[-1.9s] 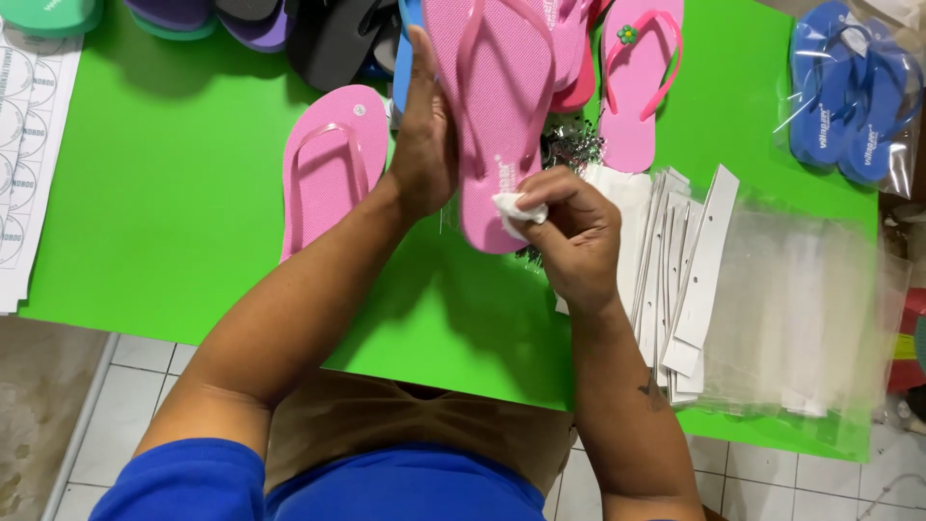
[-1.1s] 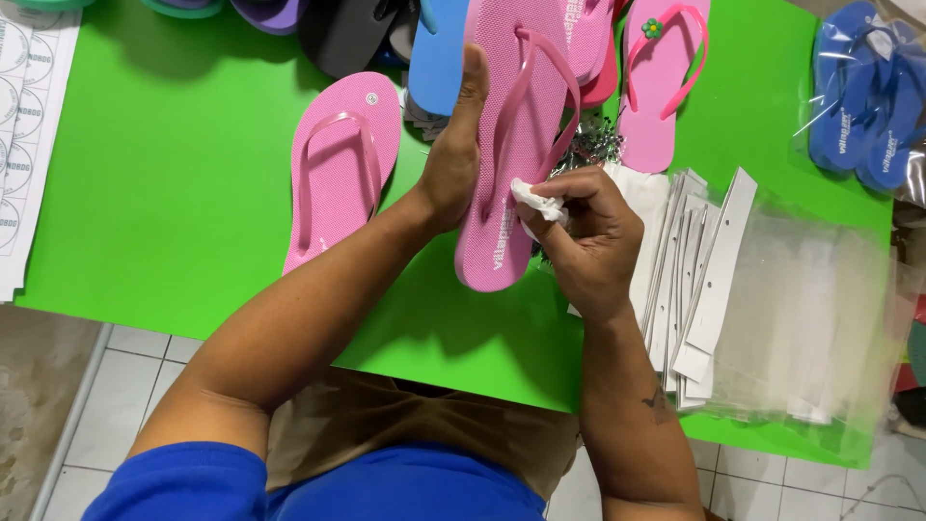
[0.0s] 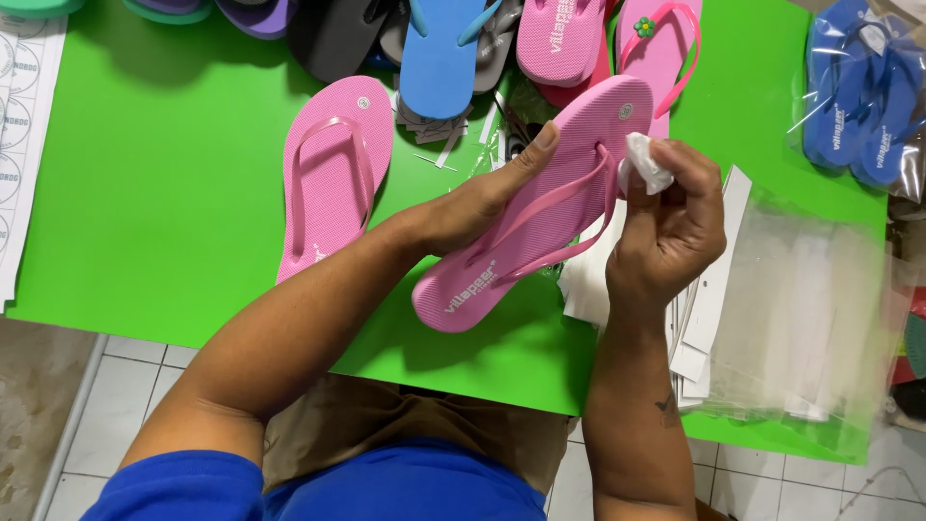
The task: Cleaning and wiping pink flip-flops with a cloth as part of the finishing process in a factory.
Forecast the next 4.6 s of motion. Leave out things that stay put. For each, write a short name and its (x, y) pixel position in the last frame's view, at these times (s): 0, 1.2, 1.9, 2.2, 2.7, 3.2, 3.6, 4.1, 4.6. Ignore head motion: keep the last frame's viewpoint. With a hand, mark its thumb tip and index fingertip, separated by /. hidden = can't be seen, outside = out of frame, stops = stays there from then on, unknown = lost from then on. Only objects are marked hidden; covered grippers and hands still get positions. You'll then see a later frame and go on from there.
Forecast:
pink flip-flop: (543, 205) (532, 170) (529, 192) (519, 181) (513, 171) (496, 121) (498, 126) (524, 149) (543, 184)
small white wiping cloth: (644, 164) (641, 186) (588, 211) (580, 218) (554, 229) (596, 175) (539, 198) (572, 188) (613, 190)
left hand: (567, 125)/(616, 160) (522, 98)/(587, 140) (556, 126)/(593, 176) (516, 80)/(579, 116) (500, 72)/(555, 77) (456, 90)/(463, 39) (467, 82)/(526, 58) (507, 102)/(558, 83) (548, 125)/(589, 114)
right hand: (645, 163)/(661, 148) (650, 190)/(639, 177) (596, 216)/(583, 191) (586, 223)/(575, 205) (557, 230)/(545, 215) (599, 182)/(608, 167) (521, 197)/(536, 192) (551, 176)/(568, 175) (593, 172)/(625, 182)

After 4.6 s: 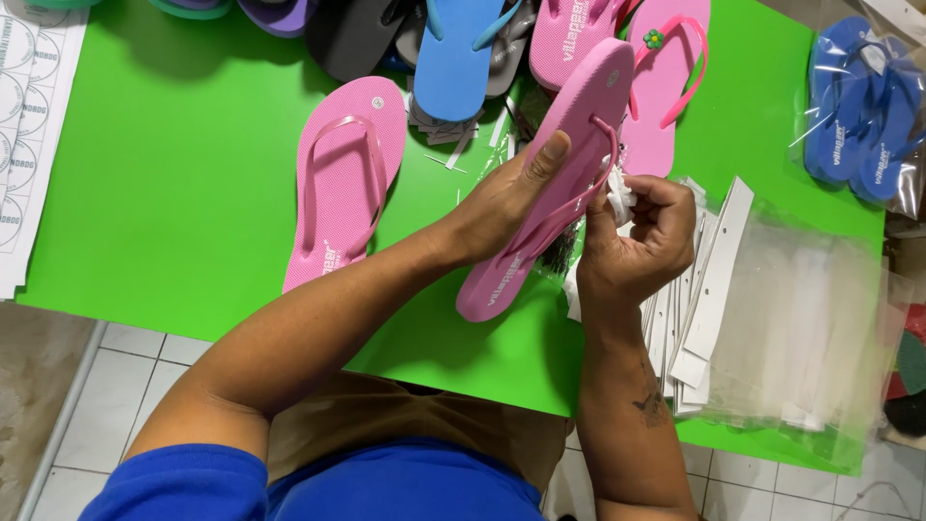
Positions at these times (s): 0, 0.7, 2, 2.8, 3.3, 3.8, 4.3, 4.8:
pink flip-flop: (553, 185) (558, 204) (531, 171) (531, 137) (535, 132) (539, 130) (526, 120) (507, 113)
small white wiping cloth: (619, 194) (657, 176) (580, 214) (586, 176) (640, 140) (622, 81) (574, 130) (557, 127)
left hand: (562, 127)/(598, 119) (578, 143)/(609, 152) (520, 84)/(592, 135) (492, 79)/(562, 63) (525, 103)/(563, 90) (537, 106)/(569, 79) (527, 89)/(556, 71) (501, 71)/(526, 54)
right hand: (600, 176)/(631, 187) (650, 168)/(667, 161) (593, 223)/(578, 196) (590, 189)/(594, 163) (650, 157)/(655, 131) (613, 81)/(608, 59) (572, 125)/(556, 111) (578, 128)/(541, 112)

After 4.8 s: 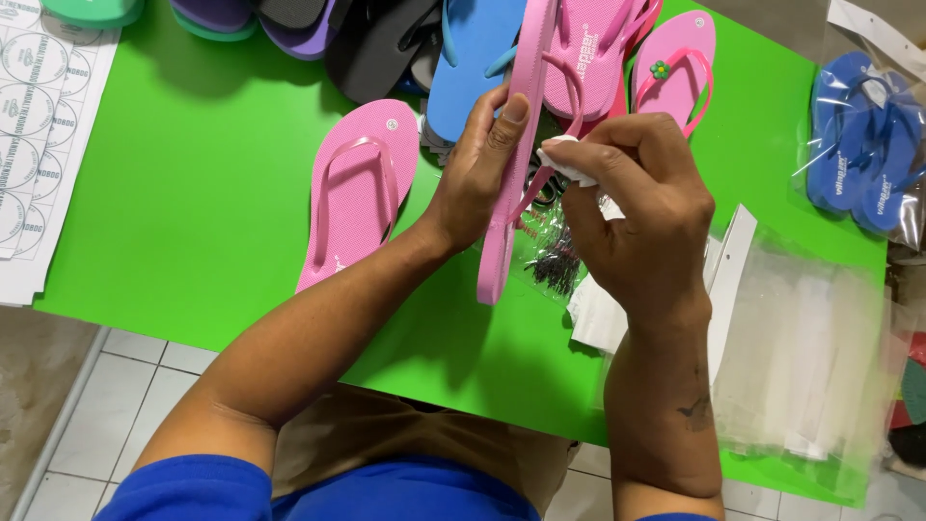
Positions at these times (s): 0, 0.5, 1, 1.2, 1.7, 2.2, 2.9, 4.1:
pink flip-flop: (518, 142) (499, 129) (508, 131) (526, 141) (522, 147) (504, 137) (508, 117) (566, 171)
small white wiping cloth: (567, 159) (530, 197) (595, 158) (576, 150) (572, 161) (537, 169) (509, 182) (634, 135)
left hand: (515, 105)/(538, 86) (488, 94)/(509, 64) (491, 121)/(525, 99) (512, 149)/(544, 89) (496, 115)/(561, 142) (475, 82)/(525, 145) (456, 72)/(505, 50) (587, 201)/(595, 153)
right hand: (587, 160)/(552, 145) (536, 209)/(519, 183) (598, 160)/(590, 132) (582, 153)/(565, 138) (581, 171)/(575, 147) (535, 179)/(533, 156) (506, 188)/(495, 163) (648, 133)/(618, 113)

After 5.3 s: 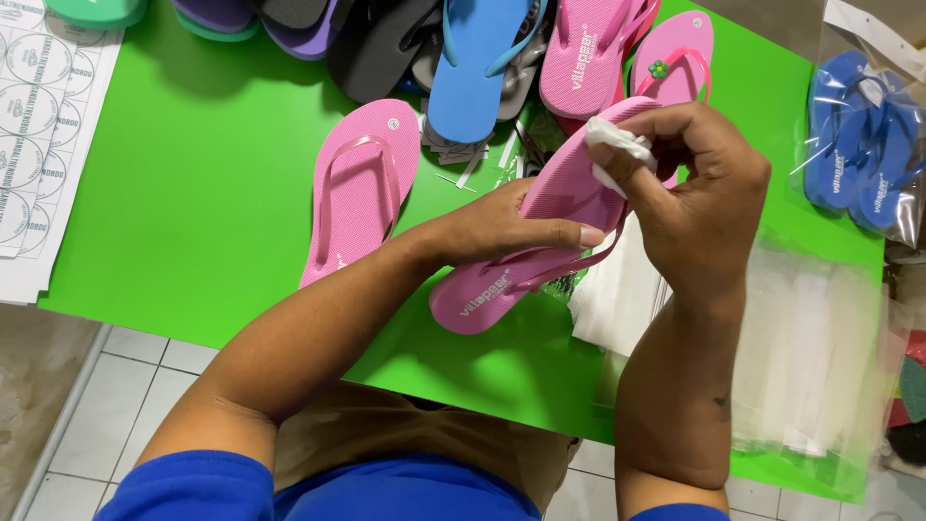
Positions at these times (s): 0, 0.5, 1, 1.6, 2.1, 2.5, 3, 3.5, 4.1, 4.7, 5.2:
pink flip-flop: (557, 214) (560, 207) (556, 201) (555, 183) (550, 190) (538, 161) (542, 170) (531, 148) (523, 156) (521, 172) (527, 162)
small white wiping cloth: (618, 149) (706, 118) (682, 129) (659, 135) (634, 115) (623, 135) (621, 129) (610, 174) (583, 180) (571, 137) (565, 128)
left hand: (597, 238)/(593, 229) (594, 230)/(597, 214) (580, 188)/(590, 200) (555, 156)/(585, 186) (552, 141)/(578, 201) (519, 107)/(578, 125) (541, 130)/(575, 170) (525, 113)/(574, 134) (537, 144)/(533, 144) (498, 87)/(537, 106) (499, 84)/(560, 113)
right hand: (598, 139)/(625, 140) (688, 95)/(723, 107) (667, 106)/(703, 118) (638, 125)/(668, 127) (644, 108)/(629, 99) (633, 144)/(615, 123) (625, 127)/(613, 108) (594, 183)/(591, 157) (569, 181)/(560, 161) (576, 133)/(593, 123) (580, 125)/(572, 104)

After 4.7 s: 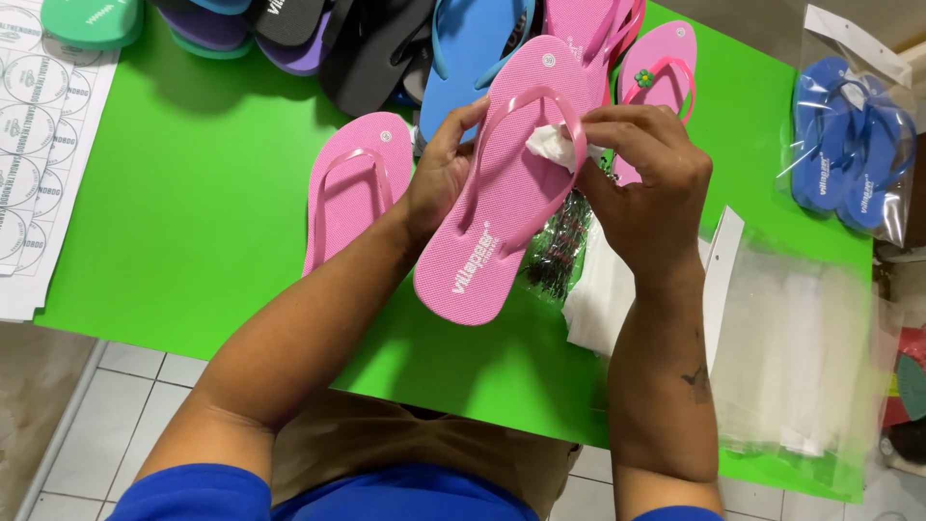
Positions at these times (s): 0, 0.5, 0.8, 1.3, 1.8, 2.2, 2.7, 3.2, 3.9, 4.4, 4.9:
pink flip-flop: (509, 181) (515, 171) (511, 158) (519, 161) (507, 141) (515, 144) (514, 141) (513, 128) (502, 122) (497, 104) (482, 95)
small white wiping cloth: (557, 146) (550, 138) (557, 156) (573, 136) (580, 180) (564, 134) (505, 149) (509, 166) (504, 175) (496, 175) (494, 177)
left hand: (485, 99)/(523, 116) (486, 96)/(546, 123) (470, 91)/(520, 112) (479, 95)/(514, 125) (471, 72)/(540, 83) (469, 95)/(541, 91) (475, 99)/(534, 101) (462, 88)/(522, 92) (447, 89)/(512, 112) (442, 71)/(486, 51) (434, 73)/(485, 53)
right hand: (561, 142)/(577, 132) (564, 134)/(557, 115) (581, 156)/(560, 128) (593, 131)/(587, 118) (601, 181)/(580, 169) (574, 143)/(575, 116) (521, 149)/(511, 142) (525, 170)/(510, 148) (512, 175)/(506, 162) (507, 183)/(501, 163) (498, 182)/(495, 161)

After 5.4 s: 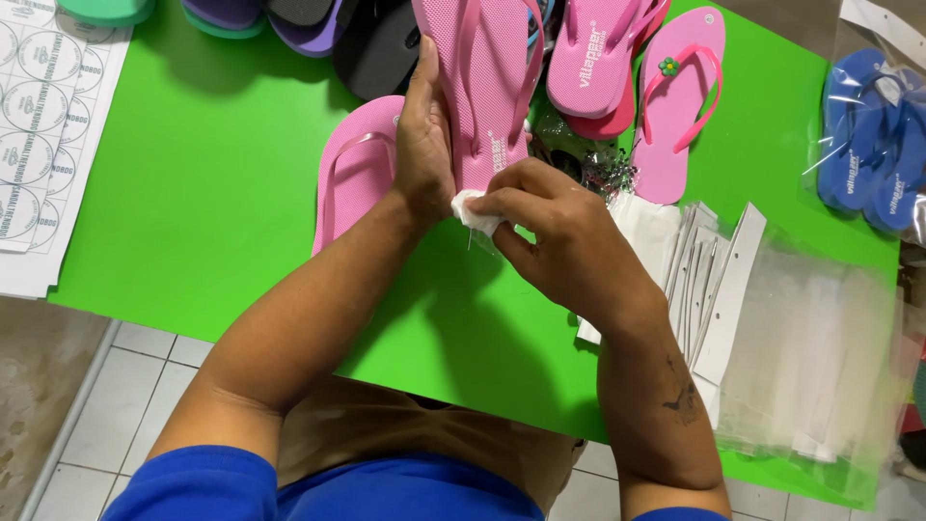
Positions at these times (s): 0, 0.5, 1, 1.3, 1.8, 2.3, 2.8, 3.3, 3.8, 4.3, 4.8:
pink flip-flop: (485, 65) (496, 84) (488, 76) (559, 159) (562, 229) (565, 192) (552, 156) (515, 109) (470, 78) (409, 65) (415, 65)
small white wiping cloth: (475, 211) (518, 169) (533, 224) (730, 126) (704, 123) (720, 86) (689, 90) (579, 139) (545, 186) (536, 167) (549, 164)
left hand: (432, 44)/(487, 20) (511, 80)/(508, 62) (456, 43)/(506, 41) (552, 189)/(571, 135) (554, 243)/(594, 217) (558, 204)/(572, 184) (549, 169)/(557, 145) (513, 91)/(518, 72) (465, 53)/(461, 77) (393, 40)/(375, 29) (401, 41)/(384, 20)
right hand: (489, 218)/(470, 203) (527, 175)/(519, 162) (534, 232)/(522, 223) (721, 114)/(738, 108) (714, 129)/(701, 106) (723, 99)/(725, 76) (689, 107)/(693, 84) (582, 150)/(586, 130) (537, 199)/(544, 176) (530, 183)/(543, 161) (553, 169)/(553, 159)

